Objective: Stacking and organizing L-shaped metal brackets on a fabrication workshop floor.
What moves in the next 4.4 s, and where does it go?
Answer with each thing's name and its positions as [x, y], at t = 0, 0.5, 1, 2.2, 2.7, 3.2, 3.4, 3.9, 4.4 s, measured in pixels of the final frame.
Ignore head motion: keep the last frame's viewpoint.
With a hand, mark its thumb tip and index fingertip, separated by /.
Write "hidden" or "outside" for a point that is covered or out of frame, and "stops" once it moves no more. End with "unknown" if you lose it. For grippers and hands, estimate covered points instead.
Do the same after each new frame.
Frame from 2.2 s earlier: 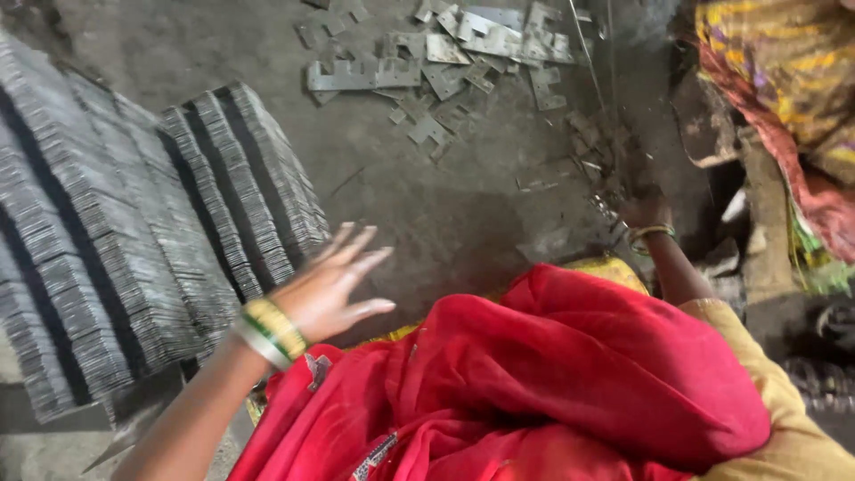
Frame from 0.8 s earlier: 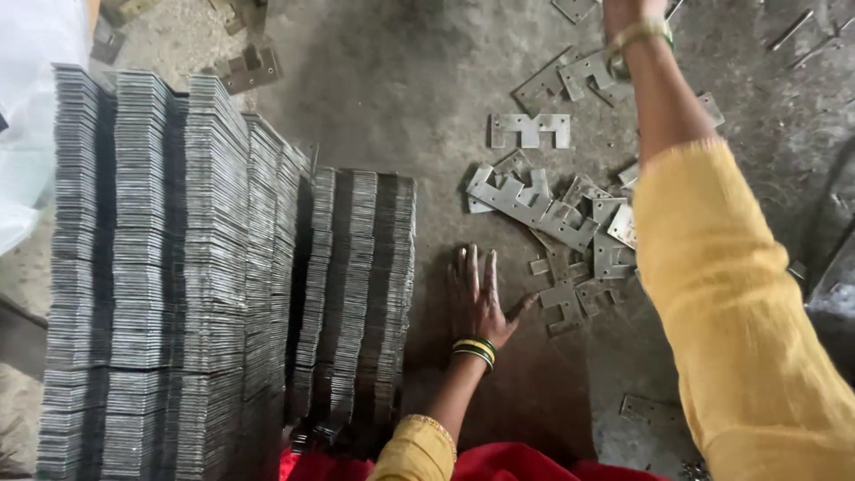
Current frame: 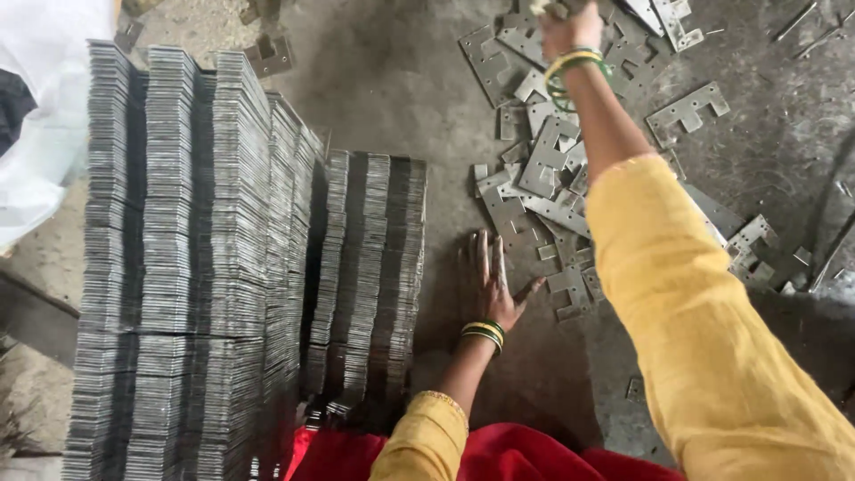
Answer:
long thin metal rod tongs: hidden [567, 57] hidden [666, 89] [651, 180] [567, 169] [615, 197] [632, 265] [644, 241]
loose heap of flat metal brackets: [574, 167] [576, 151] [557, 136] [581, 181] [625, 212] [665, 302] [653, 272] [671, 271] [660, 274]
left hand: [541, 281]/[493, 234] [545, 281]/[498, 233] [544, 280]/[498, 230] [540, 288]/[508, 236] [547, 290]/[513, 244] [560, 374]/[527, 319] [563, 372]/[531, 318] [560, 345]/[529, 300] [542, 308]/[516, 275]
right hand: [545, 18]/[567, 9] [576, 119]/[597, 97] outside [648, 123]/[669, 110] [667, 320]/[683, 296] [599, 210]/[596, 185] [663, 274]/[674, 248] [706, 386]/[718, 377] [729, 188]/[748, 166]

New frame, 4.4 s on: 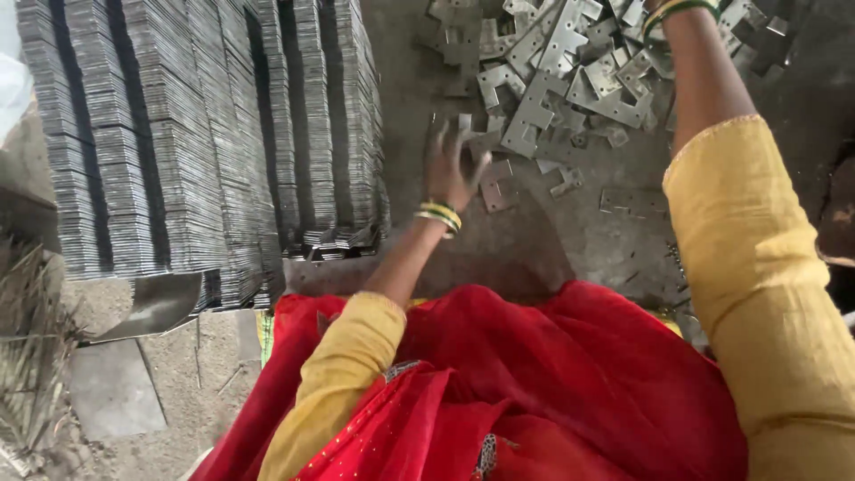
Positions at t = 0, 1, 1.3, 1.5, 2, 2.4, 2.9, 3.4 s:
long thin metal rod tongs: [581, 91] outside outside [535, 25] [560, 59] [561, 95] [597, 90] [634, 86]
handful of notched steel brackets: hidden hidden hidden hidden [395, 2] [395, 2] [395, 2] [421, 26]
loose heap of flat metal brackets: [568, 73] [550, 70] [545, 70] [532, 50] [531, 66] [520, 70] [542, 84] [559, 77]
left hand: [486, 153]/[461, 121] [424, 57]/[390, 25] [425, 53]/[384, 20] [418, 50]/[394, 26] [426, 45]/[397, 33] [426, 71]/[427, 43] [413, 68]/[411, 52] [427, 38]/[426, 41]
right hand: [657, 29]/[674, 4] [592, 59]/[614, 26] [530, 25]/outside [576, 98]/[584, 68] [588, 157]/[604, 128] [603, 219]/[617, 187] [632, 0]/outside [637, 213]/[660, 185]

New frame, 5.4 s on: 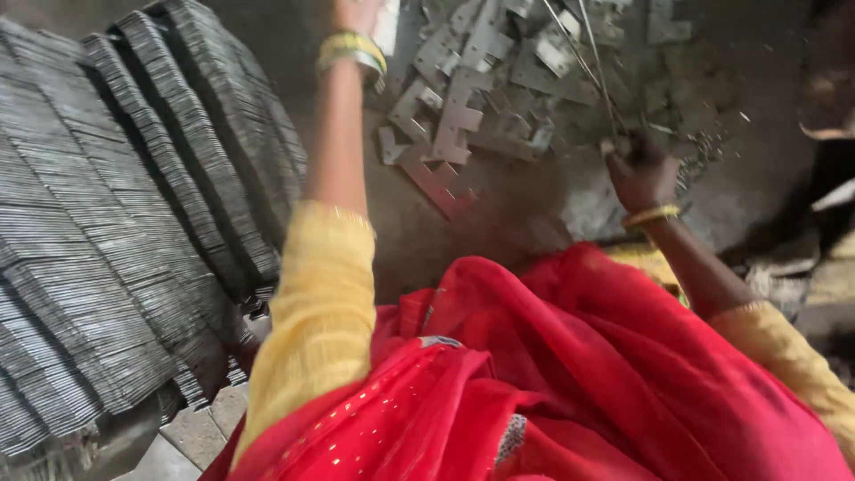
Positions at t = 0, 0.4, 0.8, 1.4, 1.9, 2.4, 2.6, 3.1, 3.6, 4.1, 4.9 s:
long thin metal rod tongs: [588, 56] [665, 124] [748, 120] [829, 129] stops
handful of notched steel brackets: hidden [469, 123] [509, 141] [519, 140] [555, 124] [574, 102] [630, 91] hidden hidden hidden hidden
bunch of small metal hinge pieces: hidden hidden hidden hidden hidden hidden hidden hidden hidden [640, 112] [578, 51]
right hand: [605, 149]/[624, 136] [647, 182]/[670, 143] [699, 153]/[736, 112] [663, 65]/[673, 60] [692, 79]/[709, 56] [680, 68]/[696, 60] [677, 73]/[699, 60] [671, 86]/[706, 57] [665, 90]/[710, 56] [698, 73]/[701, 49] [734, 117]/[756, 107]

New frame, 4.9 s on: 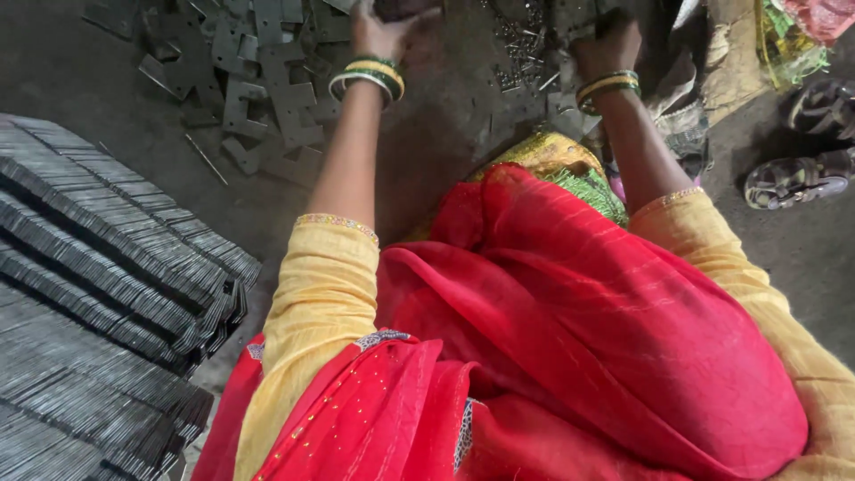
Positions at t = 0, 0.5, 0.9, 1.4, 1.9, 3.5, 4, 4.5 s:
bunch of small metal hinge pieces: [401, 9] [421, 60] [440, 36] [444, 41] [450, 43] hidden hidden hidden
left hand: [434, 12]/outside [437, 80]/[413, 74] [459, 58]/[432, 65] [462, 62]/[426, 55] [473, 55]/[454, 56] unknown
right hand: [583, 35]/[600, 20] [567, 48]/[574, 37] [534, 24]/outside [519, 50]/[530, 23] [457, 87]/[468, 62] [496, 61]/[490, 33] unknown

